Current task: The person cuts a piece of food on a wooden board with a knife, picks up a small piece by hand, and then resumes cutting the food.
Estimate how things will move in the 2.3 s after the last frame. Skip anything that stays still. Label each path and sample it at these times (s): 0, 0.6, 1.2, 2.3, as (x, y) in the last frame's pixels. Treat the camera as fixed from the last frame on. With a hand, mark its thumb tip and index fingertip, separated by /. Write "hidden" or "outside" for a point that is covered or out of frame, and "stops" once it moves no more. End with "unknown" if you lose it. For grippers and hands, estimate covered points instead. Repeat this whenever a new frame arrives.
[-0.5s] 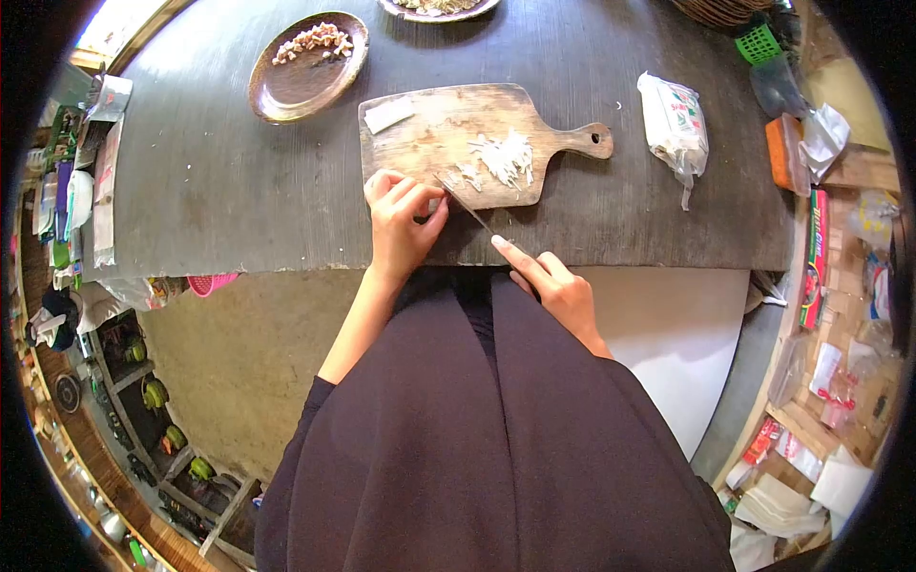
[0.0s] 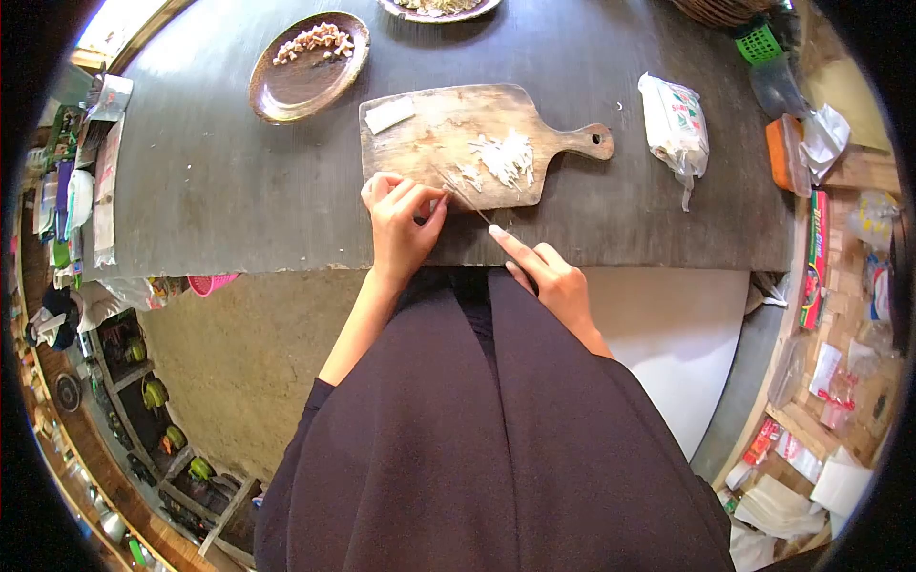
left hand: (443, 201)/(439, 199) (440, 200)/(435, 198) (441, 201)/(438, 200) (410, 191)/(410, 183)

